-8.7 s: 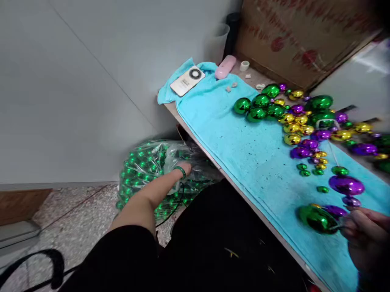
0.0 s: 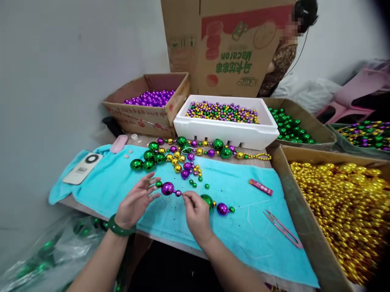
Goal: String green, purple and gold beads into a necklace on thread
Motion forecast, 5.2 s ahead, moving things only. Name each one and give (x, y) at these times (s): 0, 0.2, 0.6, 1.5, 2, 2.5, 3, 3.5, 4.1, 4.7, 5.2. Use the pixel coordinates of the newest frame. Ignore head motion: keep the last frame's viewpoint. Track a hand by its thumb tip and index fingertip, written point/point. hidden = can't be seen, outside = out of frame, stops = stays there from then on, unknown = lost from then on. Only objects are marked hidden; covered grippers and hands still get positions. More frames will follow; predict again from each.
needle and thread with strung beads: (207, 203) (207, 201) (208, 201) (201, 198) (198, 197) (201, 194) (199, 193) (198, 192) (200, 192) (208, 194) (203, 194)
medium purple bead: (168, 188) (174, 184) (168, 182) (159, 173) (161, 180) (156, 182) (156, 188) (161, 187) (166, 186) (160, 173) (177, 181)
small green bead: (158, 184) (164, 180) (160, 179) (149, 171) (151, 178) (148, 179) (147, 186) (151, 184) (156, 180) (151, 171) hidden
left hand: (148, 188)/(154, 175) (156, 174)/(160, 171) (159, 175)/(161, 174) (145, 168)/(149, 168) (148, 175)/(152, 173) (146, 178)/(153, 174) (140, 180)/(154, 179) (157, 184)/(160, 178) (160, 179)/(163, 174) (160, 169)/(159, 168) (181, 188)/(185, 178)
right hand: (186, 197)/(180, 197) (192, 191)/(187, 190) (185, 191)/(181, 191) (175, 181)/(176, 183) (175, 187)/(175, 189) (171, 187)/(169, 188) (170, 191)/(167, 193) (175, 192)/(171, 194) (181, 192)/(177, 193) (211, 195)/(211, 197) (178, 194)/(173, 194)

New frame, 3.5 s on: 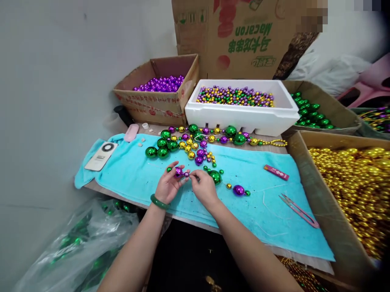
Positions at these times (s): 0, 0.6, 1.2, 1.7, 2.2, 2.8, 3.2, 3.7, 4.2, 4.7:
needle and thread with strung beads: (214, 178) (217, 178) (225, 178) (221, 179) (223, 179) (220, 180) stops
medium purple bead: (178, 173) (183, 172) (176, 160) (192, 168) stops
small green bead: (169, 170) (174, 166) (168, 158) hidden hidden hidden hidden hidden hidden hidden
medium gold bead: hidden hidden hidden hidden hidden (189, 151) (179, 147) (185, 151) (191, 152) (194, 154)
left hand: (175, 169)/(177, 164) (179, 164)/(180, 161) (176, 156)/(175, 155) (196, 175)/(200, 165) (195, 169)/(195, 160) (190, 151)/(190, 148) (176, 147)/(182, 147) (181, 149)/(187, 149) (188, 151)/(192, 148) (192, 155)/(196, 149)
right hand: (192, 177)/(188, 179) (198, 177)/(194, 178) (229, 180)/(229, 182) (197, 178)/(192, 178) (207, 180)/(203, 182) (229, 179)/(227, 181) (223, 182)/(223, 184) stops

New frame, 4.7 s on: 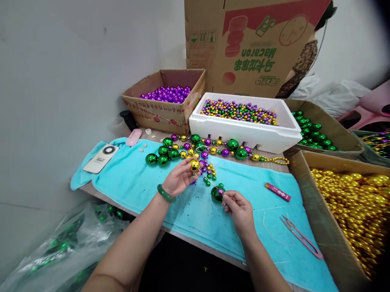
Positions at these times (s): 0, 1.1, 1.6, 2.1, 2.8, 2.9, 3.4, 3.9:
small green bead: hidden hidden (188, 159) (187, 160) (188, 160) (188, 160) (187, 160) (209, 175)
medium gold bead: (194, 165) (219, 180) (214, 185) (213, 185) (213, 186) (212, 186) (213, 185) (214, 181)
left hand: (193, 167)/(197, 160) (197, 166)/(197, 162) (185, 159)/(189, 157) (185, 161)/(188, 157) (186, 161)/(187, 158) (186, 161)/(187, 158) (185, 161)/(186, 158) (198, 179)/(198, 172)

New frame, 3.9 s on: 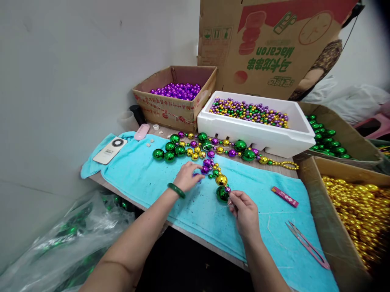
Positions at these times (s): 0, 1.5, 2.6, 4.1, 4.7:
medium purple bead: (197, 176) (189, 160) (197, 165) (209, 164) (203, 166)
small green bead: (216, 174) (213, 178) (209, 179) (216, 174) (209, 175)
medium gold bead: (221, 180) (218, 185) (215, 187) (222, 182) (215, 183)
left hand: (204, 177)/(204, 170) (187, 157)/(190, 154) (197, 167)/(198, 160) (195, 148)/(199, 146) (187, 149)/(193, 146)

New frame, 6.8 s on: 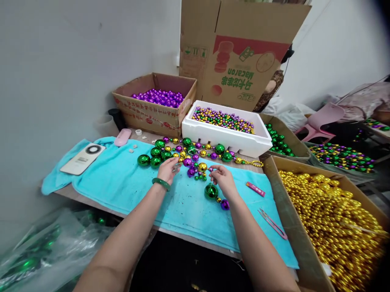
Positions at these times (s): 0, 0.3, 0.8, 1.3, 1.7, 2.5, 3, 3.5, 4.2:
needle and thread with strung beads: (211, 190) (202, 190) (202, 206) (203, 207) (204, 209) (202, 210) (204, 211) (206, 209) (207, 210)
medium purple bead: (188, 162) (181, 180) (185, 186) (187, 187) (189, 195) (190, 195) (190, 195) (191, 194) (194, 191)
small green bead: (196, 165) (182, 188) hidden hidden hidden hidden hidden hidden hidden
medium gold bead: (202, 167) (184, 194) (191, 197) (192, 196) (192, 201) (190, 202) (191, 202) (193, 201) (194, 200)
large green bead: (155, 162) (155, 162) (155, 161) (155, 161) (162, 157) (157, 157) (164, 159) (174, 158) (184, 160)
left hand: (180, 157)/(177, 158) (181, 153)/(179, 153) (178, 147)/(178, 147) (163, 166)/(159, 158) (161, 157)/(162, 148) (160, 158)/(157, 148) (162, 156)/(162, 150) (179, 164)/(164, 145) (191, 171)/(175, 144)
right hand: (211, 173)/(209, 169) (201, 178)/(200, 175) (186, 176)/(186, 178) (192, 180)/(191, 178) (196, 188)/(195, 190) (196, 188)/(195, 188) (196, 188)/(195, 191) (198, 187)/(197, 191) (202, 186)/(201, 187)

